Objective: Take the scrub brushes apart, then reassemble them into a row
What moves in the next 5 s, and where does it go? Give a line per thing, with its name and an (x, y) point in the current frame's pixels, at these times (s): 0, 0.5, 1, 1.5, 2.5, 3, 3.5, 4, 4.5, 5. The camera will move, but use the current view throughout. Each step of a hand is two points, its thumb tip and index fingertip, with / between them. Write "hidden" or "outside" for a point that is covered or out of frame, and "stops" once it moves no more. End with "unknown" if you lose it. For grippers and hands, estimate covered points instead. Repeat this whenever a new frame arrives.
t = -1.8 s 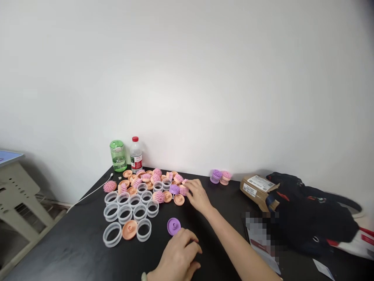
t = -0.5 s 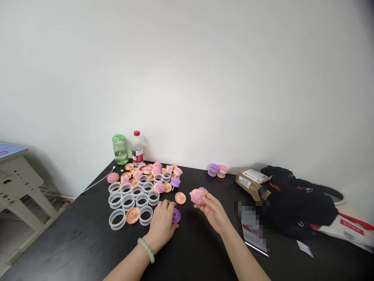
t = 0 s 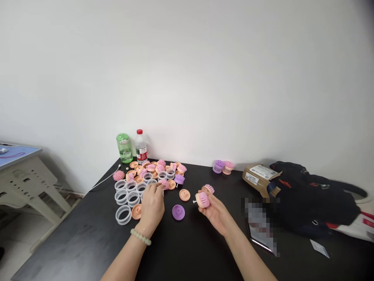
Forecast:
pink brush head: (202, 200) (202, 198) (200, 201) (198, 204) (197, 218) (197, 213) (198, 211) (197, 212) (199, 211) (199, 208)
clear plastic brush body: (152, 183) (173, 198) (179, 199) (185, 208) (184, 216) (186, 213) (186, 211) (185, 210) (188, 210) (188, 208)
left hand: (160, 194)/(166, 186) (159, 195)/(162, 188) (175, 200)/(182, 193) (184, 215)/(186, 199) (189, 203)/(188, 213) (190, 206)/(191, 206) (196, 221)/(191, 206) (191, 211)/(190, 206) (194, 219)/(194, 212) (193, 214)/(192, 204)
right hand: (205, 197)/(201, 190) (200, 202)/(199, 193) (197, 204)/(196, 197) (195, 210)/(196, 197) (196, 220)/(192, 213) (193, 223)/(194, 205) (192, 212)/(199, 214) (192, 218)/(193, 208) (192, 210)/(196, 211) (192, 214)/(194, 207)

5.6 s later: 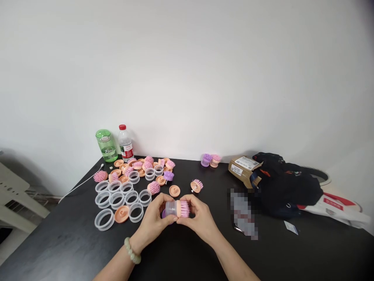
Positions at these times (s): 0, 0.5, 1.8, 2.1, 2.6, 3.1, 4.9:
pink brush head: (183, 208) (159, 195) (163, 207) (164, 209) (166, 212) (170, 220) (224, 159)
clear plastic brush body: (171, 208) (167, 202) (172, 206) (174, 208) (175, 212) (179, 214) (223, 163)
orange round cap: (175, 190) (173, 191) (181, 205) (182, 207) (184, 212) (185, 211) (221, 165)
left hand: (180, 216)/(173, 203) (169, 205)/(161, 186) (177, 216)/(169, 203) (179, 221)/(169, 203) (181, 224)/(171, 211) (180, 225)/(179, 207) unknown
right hand: (176, 219)/(180, 204) (175, 201)/(169, 186) (177, 215)/(180, 192) (176, 221)/(180, 198) (177, 222)/(182, 208) (179, 207)/(186, 216) (221, 163)/(225, 162)

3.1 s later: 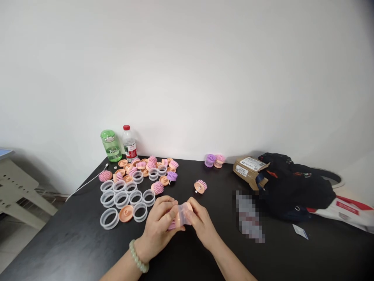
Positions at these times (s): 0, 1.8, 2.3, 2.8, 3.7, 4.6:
pink brush head: (174, 221) (229, 159) stops
clear plastic brush body: (183, 215) (227, 163) stops
orange round cap: (189, 212) (226, 166) stops
purple brush head: (172, 176) (172, 176) (172, 176) (172, 176) (178, 181) (192, 217)
clear plastic brush body: (148, 197) (148, 197) (148, 197) (148, 197) (132, 199) (178, 219)
right hand: (184, 208)/(191, 217) (226, 164)/(230, 163) unknown

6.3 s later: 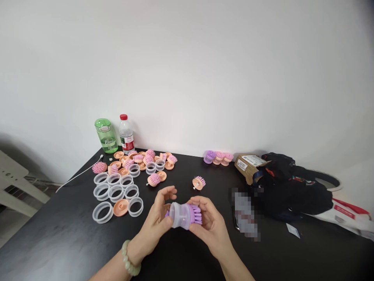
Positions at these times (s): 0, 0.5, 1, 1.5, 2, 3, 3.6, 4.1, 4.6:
purple brush head: (195, 215) (192, 213) (194, 211) (193, 211) (157, 189) (170, 203) (169, 205) (170, 206) (174, 213)
clear plastic brush body: (180, 215) (179, 215) (183, 216) (180, 216) (165, 196) (181, 209) (180, 209) (180, 210) (186, 211)
purple round cap: (168, 214) (168, 214) (168, 214) (168, 214) (168, 214) (186, 212) (185, 213) (186, 214) (189, 209)
left hand: (172, 217)/(175, 191) (179, 207)/(182, 205) (189, 235)/(184, 208) (187, 222)/(179, 212) (170, 198)/(159, 180) (182, 214)/(174, 201) (183, 214)/(171, 206) (184, 216)/(172, 208) (185, 220)/(179, 206)
right hand: (186, 223)/(191, 202) (187, 223)/(194, 199) (191, 210)/(193, 196) (188, 219)/(193, 195) (171, 222)/(172, 198) (177, 222)/(188, 204) (182, 223)/(187, 204) (185, 220)/(185, 206) (186, 212)/(184, 205)

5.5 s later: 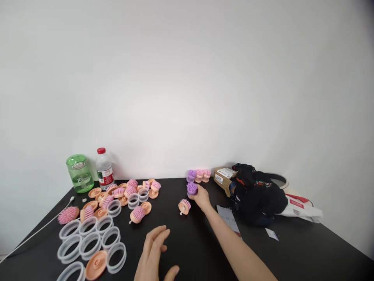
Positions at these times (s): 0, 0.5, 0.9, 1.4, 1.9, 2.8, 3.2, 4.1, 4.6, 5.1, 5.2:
purple brush head: (192, 188) (192, 181) (192, 175) stops
clear plastic brush body: (192, 194) (191, 186) (191, 180) stops
purple round cap: (192, 197) (191, 188) (191, 182) stops
pink brush head: (155, 186) (155, 186) (155, 186) (162, 189) (176, 219) (180, 241) (181, 247) (183, 242) (180, 242) (177, 247) (175, 249)
clear plastic brush body: (111, 237) (111, 237) (111, 237) (111, 237) (118, 229) (165, 246) (167, 250) (169, 247) (167, 247) (165, 256) (165, 261)

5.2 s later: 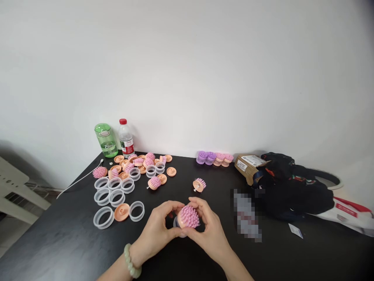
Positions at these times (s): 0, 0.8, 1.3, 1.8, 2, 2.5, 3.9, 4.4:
pink brush head: (188, 218) (162, 198) (159, 200) (168, 206) (168, 206) (169, 208) (169, 207) (175, 211)
clear plastic brush body: (177, 224) (172, 204) (170, 201) (178, 208) (179, 209) (178, 213) (179, 208) (186, 212)
orange round cap: (171, 172) (170, 171) (181, 193) (185, 209) (186, 211) (186, 215) (185, 209) (189, 211)
left hand: (189, 232)/(186, 209) (173, 208)/(163, 190) (172, 208)/(163, 193) (180, 217)/(172, 201) (180, 215)/(173, 205) (179, 210)/(175, 210) (183, 218)/(173, 201) (180, 219)/(172, 193)
right hand: (185, 228)/(188, 201) (170, 178)/(169, 167) (184, 198)/(177, 182) (184, 217)/(184, 200) (184, 218)/(183, 200) (184, 222)/(183, 205) (187, 212)/(184, 197) (185, 216)/(177, 202)

